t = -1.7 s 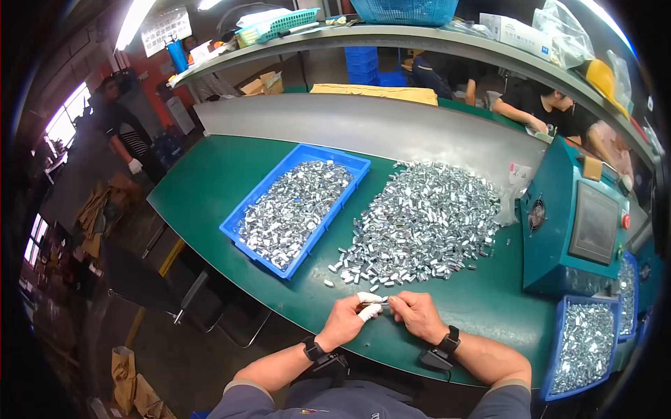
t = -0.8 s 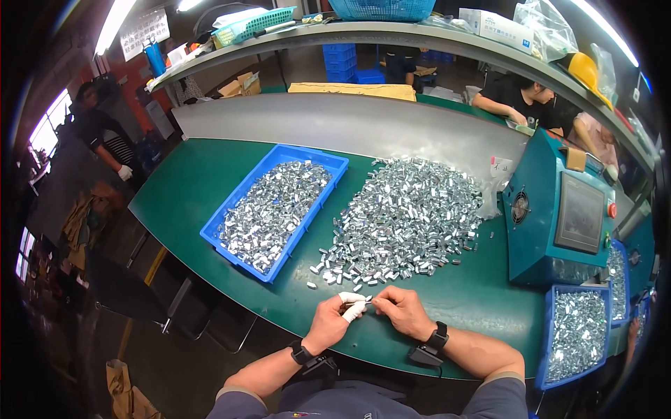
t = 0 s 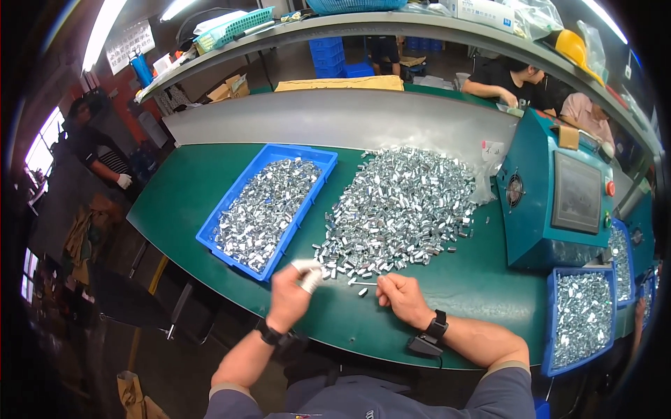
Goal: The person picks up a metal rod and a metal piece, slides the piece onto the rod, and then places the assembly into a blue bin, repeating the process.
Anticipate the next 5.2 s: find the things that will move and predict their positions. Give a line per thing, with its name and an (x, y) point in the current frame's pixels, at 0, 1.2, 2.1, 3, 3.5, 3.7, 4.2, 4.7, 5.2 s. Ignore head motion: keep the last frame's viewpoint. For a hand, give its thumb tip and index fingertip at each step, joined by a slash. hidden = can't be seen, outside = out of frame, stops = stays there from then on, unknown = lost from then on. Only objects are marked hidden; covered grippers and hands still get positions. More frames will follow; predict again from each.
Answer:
thin metal rod: (366, 284) (362, 285) (361, 292) (370, 278) (361, 283) (356, 290) (361, 288) (362, 293) (361, 299)
small silver metal sleeve: hidden (317, 286) (355, 293) hidden hidden hidden hidden hidden hidden
small silver metal sleeve: hidden hidden hidden hidden (330, 283) (337, 282) (345, 288) (350, 292) (356, 299)
left hand: (320, 273)/(319, 268) (317, 290)/(317, 280) (360, 297)/(358, 288) (282, 242)/(279, 226) (327, 288)/(325, 281) (334, 285)/(336, 277) (344, 291)/(343, 283) (350, 298)/(348, 289) (356, 302)/(356, 297)
right hand: (380, 278)/(378, 295) (377, 282)/(378, 296) (371, 290)/(369, 294) (382, 272)/(383, 291) (375, 285)/(375, 295) (371, 289)/(374, 298) (376, 284)/(374, 290) (373, 287)/(373, 301) (368, 293)/(371, 302)

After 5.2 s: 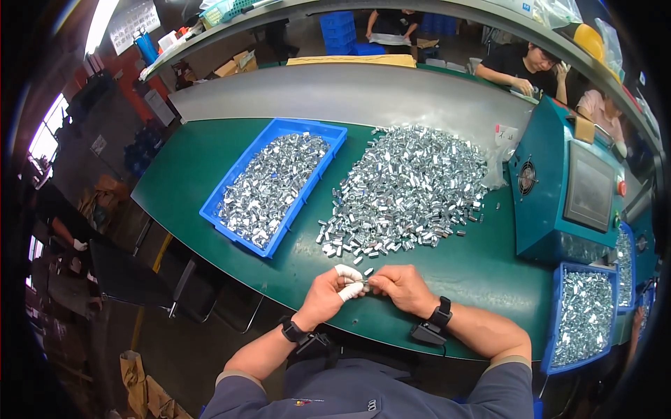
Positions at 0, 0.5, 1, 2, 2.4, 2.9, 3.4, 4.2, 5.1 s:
thin metal rod: (365, 282) (364, 277) (365, 279) (369, 264) (370, 264) (367, 263) (358, 278) (368, 277) (363, 272)
small silver metal sleeve: hidden hidden hidden hidden (331, 272) (333, 275) (339, 277) (362, 277) hidden
left hand: (359, 285)/(359, 279) (355, 280)/(357, 273) (357, 284)/(358, 276) (330, 268)/(337, 254) (328, 278)/(332, 267) (330, 279)/(335, 268) (339, 283)/(343, 271) (361, 281)/(361, 272) (332, 275)/(334, 262)
right hand: (372, 276)/(375, 286) (372, 275)/(371, 273) (373, 273)/(376, 287) (383, 262)/(382, 272) (383, 262)/(380, 272) (382, 263)/(380, 270) (374, 279)/(376, 281) (374, 275)/(378, 281) (378, 270)/(379, 275)

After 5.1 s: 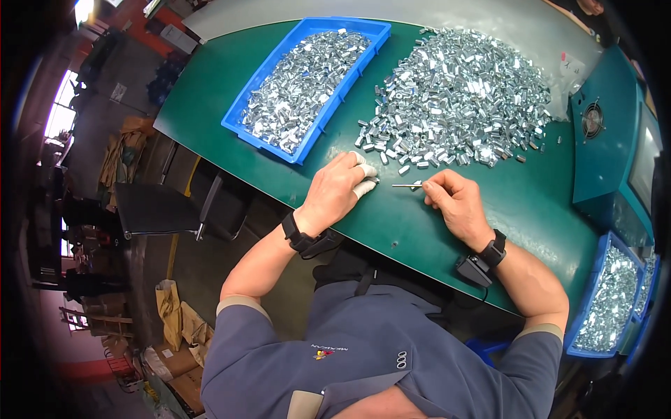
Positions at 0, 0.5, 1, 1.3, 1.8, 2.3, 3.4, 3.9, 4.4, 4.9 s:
small silver metal sleeve: (374, 179) (383, 172) (399, 181) (402, 181) (407, 181) (393, 181) hidden hidden hidden hidden
small silver metal sleeve: hidden hidden hidden hidden hidden hidden (392, 160) (397, 171) (395, 181) (395, 186)
left hand: (371, 185)/(375, 170) (380, 177)/(381, 167) (396, 186)/(402, 172) (398, 184)/(404, 173) (404, 188)/(409, 177) (390, 186)/(396, 173) (388, 165)/(390, 151) (396, 176)/(394, 166) (398, 185)/(395, 175) (397, 191)/(396, 180)

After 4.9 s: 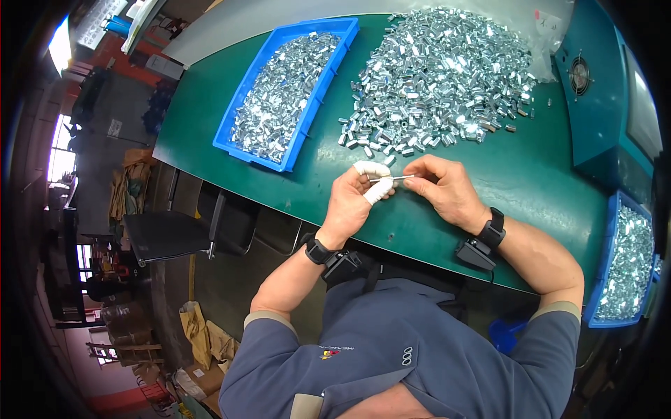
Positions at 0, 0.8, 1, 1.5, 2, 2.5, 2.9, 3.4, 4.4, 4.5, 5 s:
small silver metal sleeve: hidden hidden hidden (337, 157) (367, 168) (376, 172) (394, 176) (352, 146) hidden hidden hidden
small silver metal sleeve: hidden hidden hidden hidden hidden hidden hidden hidden (342, 146) (337, 145) (376, 160)
left hand: (388, 183)/(386, 172) (306, 132)/(301, 123) (323, 134)/(318, 115) (333, 165)/(338, 153) (365, 171)/(360, 162) (373, 177)/(373, 163) (392, 183)/(392, 173) (347, 155)/(348, 146) (340, 153)/(341, 142) (339, 152)/(339, 141) (372, 165)/(370, 154)
right hand: (408, 179)/(408, 178) (416, 162)/(419, 186) (415, 160)/(418, 184) (412, 167)/(416, 186) (411, 169)/(412, 180) (410, 173)/(411, 180) (412, 170)/(413, 181) (419, 158)/(420, 182) (417, 164)/(421, 184) (414, 164)/(418, 185) (416, 167)/(414, 175)

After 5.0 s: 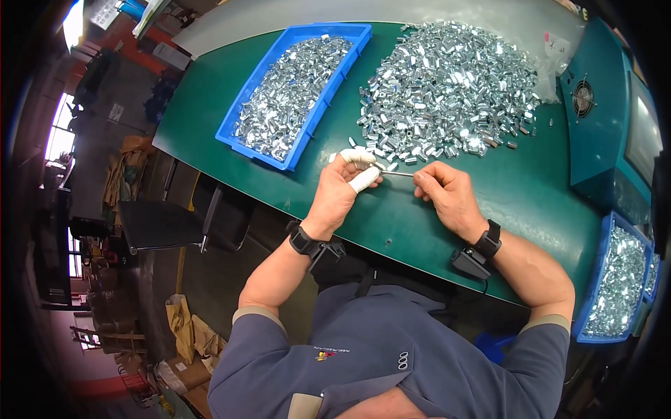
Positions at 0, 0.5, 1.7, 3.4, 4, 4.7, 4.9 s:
thin metal rod: (399, 174) (403, 187) (400, 181) (401, 175) (405, 176) (399, 179) (400, 173)
small silver metal sleeve: (379, 167) (396, 187) hidden hidden hidden hidden hidden
small silver metal sleeve: hidden hidden hidden (353, 153) (391, 174) (381, 179) hidden
left hand: (375, 171)/(373, 160) (397, 191)/(398, 181) (362, 185)/(358, 174) (345, 156)/(347, 147) (386, 181)/(389, 170) (378, 184)/(380, 174) (301, 135)/(299, 126)

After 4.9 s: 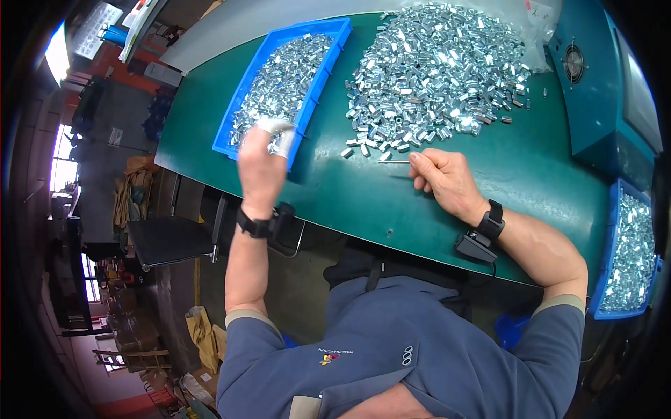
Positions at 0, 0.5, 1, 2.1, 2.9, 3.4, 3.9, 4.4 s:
small silver metal sleeve: (346, 152) (348, 149) (371, 163) (387, 170) hidden hidden hidden hidden
small silver metal sleeve: hidden hidden hidden hidden hidden (371, 162) (392, 163) (338, 151)
left hand: (292, 136)/(288, 127) (346, 158)/(350, 141) (368, 165)/(368, 155) (388, 175)/(388, 163) (306, 122)/(297, 106) (366, 167)/(367, 156) (393, 171)/(394, 161) (334, 155)/(332, 147)
right hand: (412, 155)/(414, 179) (410, 158)/(413, 179) (410, 159)/(406, 165) (408, 167)/(406, 169) (415, 153)/(417, 177) (413, 156)/(411, 164) (410, 158)/(413, 179) (417, 149)/(417, 174)

